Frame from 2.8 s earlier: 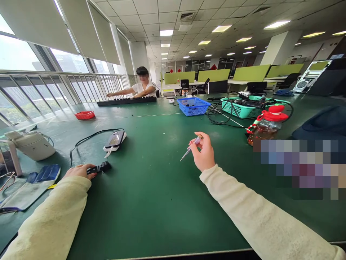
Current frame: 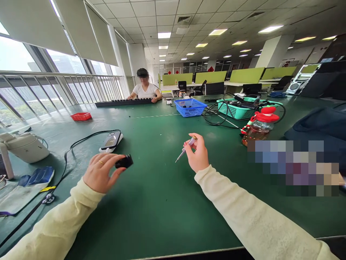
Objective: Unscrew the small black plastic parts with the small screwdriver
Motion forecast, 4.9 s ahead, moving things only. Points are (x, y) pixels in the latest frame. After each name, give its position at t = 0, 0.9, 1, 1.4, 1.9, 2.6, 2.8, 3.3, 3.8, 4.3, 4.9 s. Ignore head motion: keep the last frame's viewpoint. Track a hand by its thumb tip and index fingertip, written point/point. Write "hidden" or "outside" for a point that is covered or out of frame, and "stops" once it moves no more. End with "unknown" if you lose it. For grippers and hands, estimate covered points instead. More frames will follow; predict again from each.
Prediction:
small black plastic parts: (124, 162) (173, 171) stops
left hand: (123, 167)/(123, 158) (173, 172)/(175, 165) (173, 171)/(175, 164) (173, 175)/(173, 163) stops
right hand: (186, 143)/(189, 136) (187, 141)/(191, 134) (187, 141)/(191, 134) (189, 140)/(193, 135) (188, 139)/(193, 142) (186, 141)/(189, 143) (186, 142)/(188, 144) (185, 143)/(188, 145) (186, 142)/(188, 144) (188, 142)/(190, 144) (184, 144)/(185, 145)

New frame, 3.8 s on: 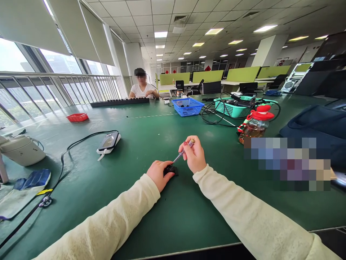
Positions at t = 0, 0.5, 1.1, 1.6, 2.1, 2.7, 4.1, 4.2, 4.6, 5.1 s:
right hand: (184, 142)/(186, 144) (185, 141)/(188, 143) (182, 144)/(183, 145) (184, 138)/(186, 141) (180, 140)/(183, 142) (176, 142)/(182, 147) (178, 139)/(186, 146) (179, 138)/(186, 145) (178, 140)/(182, 148) (183, 137)/(185, 147)

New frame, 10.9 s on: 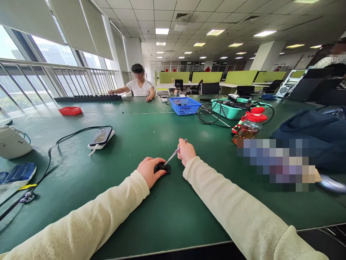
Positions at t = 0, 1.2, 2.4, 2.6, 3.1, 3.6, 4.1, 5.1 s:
left hand: (163, 170)/(165, 162) (163, 170)/(165, 160) (160, 169)/(166, 161) (159, 170)/(166, 161) (159, 170)/(167, 162) (156, 169)/(165, 162) stops

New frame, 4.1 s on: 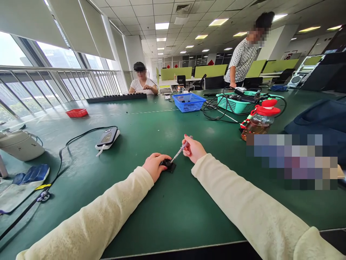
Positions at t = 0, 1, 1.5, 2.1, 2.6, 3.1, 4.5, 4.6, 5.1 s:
right hand: (183, 134)/(185, 142) (182, 134)/(184, 143) (184, 137)/(186, 144) (190, 130)/(190, 140) (186, 133)/(186, 143) (186, 130)/(187, 142) (176, 138)/(179, 148) (176, 138)/(179, 148) (181, 137)/(181, 148)

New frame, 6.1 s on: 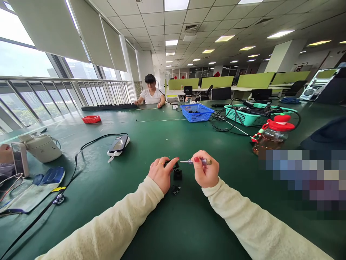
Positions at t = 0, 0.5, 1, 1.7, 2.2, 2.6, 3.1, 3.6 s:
small black plastic parts: (176, 173) (176, 179) (177, 182) (151, 185) (97, 174) (96, 172) stops
left hand: (168, 170)/(177, 160) (169, 177)/(168, 168) (182, 188)/(184, 175) (145, 191)/(155, 179) (94, 174)/(103, 170) (95, 171)/(95, 161) (85, 164)/(88, 160) (93, 163)/(100, 162)
right hand: (194, 157)/(193, 164) (197, 151)/(196, 159) (197, 150)/(196, 160) stops

